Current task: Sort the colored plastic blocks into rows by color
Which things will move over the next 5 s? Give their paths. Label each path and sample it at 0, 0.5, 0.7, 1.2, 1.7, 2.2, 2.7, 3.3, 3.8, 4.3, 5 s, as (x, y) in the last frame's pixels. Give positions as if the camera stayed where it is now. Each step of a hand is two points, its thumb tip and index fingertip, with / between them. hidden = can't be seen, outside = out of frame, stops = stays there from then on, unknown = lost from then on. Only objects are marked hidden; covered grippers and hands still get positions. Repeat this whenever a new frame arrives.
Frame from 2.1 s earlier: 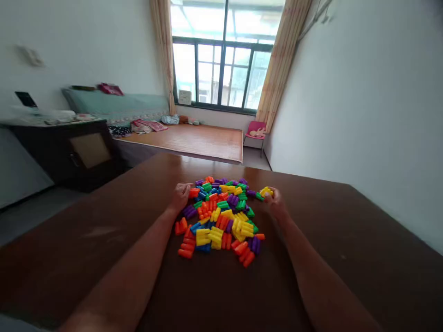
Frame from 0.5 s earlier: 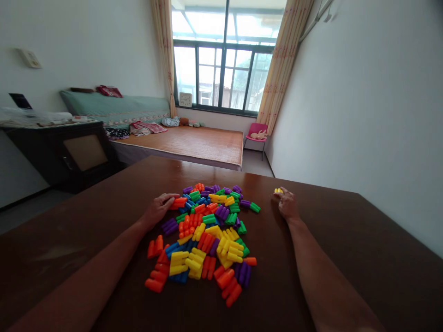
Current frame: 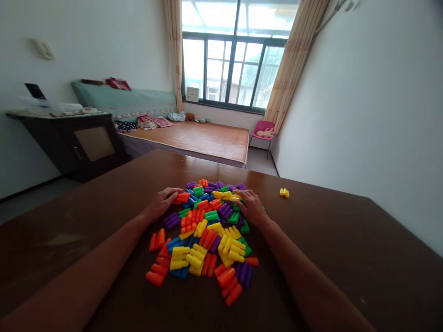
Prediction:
yellow plastic block: (234, 197) (294, 196) stops
yellow plastic block: (226, 195) (226, 195) (226, 195) (228, 196) (283, 183) (302, 202) stops
yellow plastic block: (217, 195) (217, 195) (217, 195) (217, 195) (217, 195) (217, 195) (217, 195) (217, 195) (254, 179) (270, 197) (287, 185)
right hand: (235, 201)/(232, 192) (293, 198)/(297, 197) (296, 200)/(295, 195) (237, 198)/(233, 189) (285, 187)/(284, 182) (304, 204)/(307, 197) (307, 204)/(303, 195) (242, 192)/(238, 186) (254, 186)/(258, 182) (272, 202)/(270, 193) (287, 189)/(290, 186)

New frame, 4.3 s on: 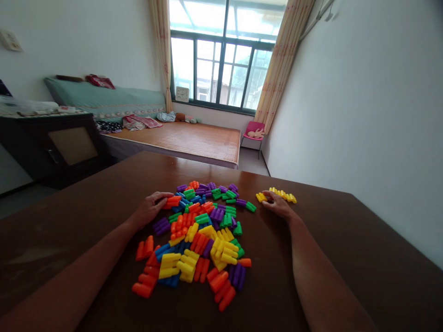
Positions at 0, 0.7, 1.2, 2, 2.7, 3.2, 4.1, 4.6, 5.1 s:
yellow plastic block: (261, 197) (277, 185) (275, 189) stops
yellow plastic block: hidden hidden hidden (195, 244) (214, 206) (259, 201) (268, 200) (275, 199) (275, 199)
yellow plastic block: hidden hidden hidden hidden (214, 224) (214, 224) (214, 224) (220, 216) (214, 228)
right hand: (263, 202)/(262, 193) (277, 188)/(280, 185) (277, 191)/(276, 188) (189, 252)/(184, 240) (219, 205)/(216, 200) (259, 199)/(261, 199) (254, 195)/(256, 195) (224, 217)/(222, 214) (217, 237)/(211, 230)

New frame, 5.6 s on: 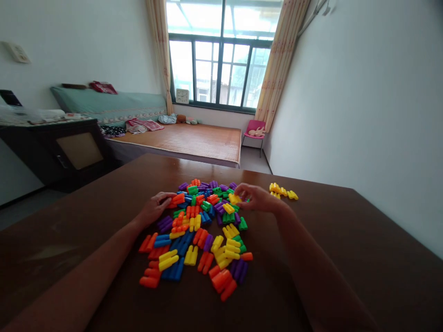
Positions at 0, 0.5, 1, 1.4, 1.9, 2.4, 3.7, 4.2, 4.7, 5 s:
yellow plastic block: (235, 199) (283, 200) (279, 197) stops
yellow plastic block: (230, 231) (230, 231) (230, 231) (231, 233) (232, 233) (296, 203) (293, 202) stops
yellow plastic block: (195, 222) (195, 222) (195, 222) (195, 222) (195, 222) (195, 222) (195, 222) (194, 227) (255, 207) (253, 209)
right hand: (240, 206)/(237, 197) (287, 204)/(286, 199) (275, 195)/(276, 194) (238, 234)/(224, 233) (240, 239)/(229, 235) (299, 207)/(297, 201) (295, 195)/(293, 187) (203, 234)/(188, 233) (260, 207)/(253, 204) (255, 214)/(253, 205)

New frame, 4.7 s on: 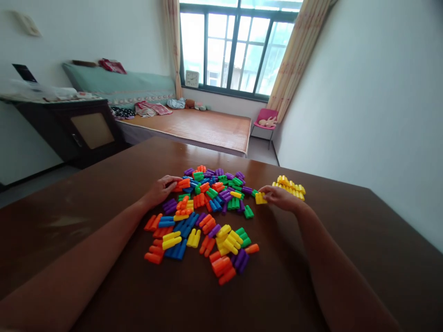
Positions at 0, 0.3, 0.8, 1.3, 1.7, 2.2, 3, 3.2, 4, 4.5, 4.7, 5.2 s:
yellow plastic block: (260, 197) (258, 199) (298, 182) (294, 184) (292, 183) (292, 183) (292, 183) (292, 183) (292, 183) hidden hidden hidden
yellow plastic block: (182, 205) (182, 205) (182, 205) (182, 205) (182, 205) (184, 206) (302, 176) (302, 180) (302, 192) stops
yellow plastic block: (236, 195) (236, 195) (236, 195) (236, 195) (236, 195) (236, 195) (236, 195) (236, 195) (236, 195) (236, 195) (237, 194) (278, 183)
right hand: (265, 198)/(259, 195) (260, 205)/(258, 195) (299, 184)/(302, 180) (295, 183)/(293, 178) (215, 198)/(209, 190) (188, 208)/(188, 205) (300, 178)/(304, 179) unknown

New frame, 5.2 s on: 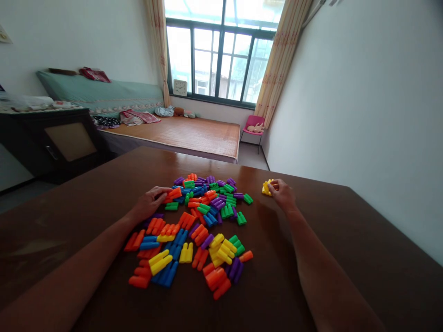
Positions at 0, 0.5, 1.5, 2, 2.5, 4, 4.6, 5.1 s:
yellow plastic block: (268, 187) (274, 187) (280, 193) (280, 194) (280, 194) hidden hidden hidden
yellow plastic block: (226, 251) (226, 251) (226, 251) (223, 246) (236, 201) (258, 200) (278, 192) (280, 191)
yellow plastic block: (217, 242) (217, 242) (217, 242) (216, 242) (241, 219) stops
right hand: (267, 185)/(269, 185) (275, 187)/(277, 188) (278, 193)/(277, 191) (222, 256)/(217, 236) (239, 203)/(237, 202) (260, 204)/(256, 196) (278, 195)/(278, 189) (265, 194)/(261, 192)

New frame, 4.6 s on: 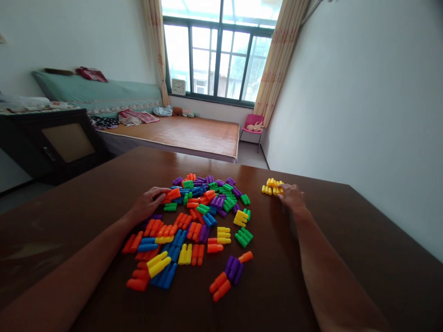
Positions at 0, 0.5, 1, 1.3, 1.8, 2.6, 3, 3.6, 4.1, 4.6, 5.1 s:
yellow plastic block: (241, 219) (241, 219) (241, 219) (241, 219) (240, 220) (260, 203) (268, 188) hidden hidden hidden hidden
yellow plastic block: (224, 235) (224, 235) (224, 235) (224, 235) (224, 235) (224, 235) (224, 235) (224, 235) (227, 224) (232, 218) (243, 199)
orange plastic block: (215, 248) (215, 248) (215, 248) (215, 248) (215, 248) (215, 248) (215, 248) (215, 248) (230, 238) (237, 231) (249, 214)
right hand: (278, 194)/(278, 188) (265, 194)/(261, 191) (280, 191)/(280, 186) (280, 192)/(280, 191) (240, 220)/(239, 213) (259, 204)/(259, 199) (268, 191)/(266, 182) (261, 194)/(257, 190) (235, 229)/(220, 223) (233, 225)/(226, 216) (243, 208)/(240, 199)

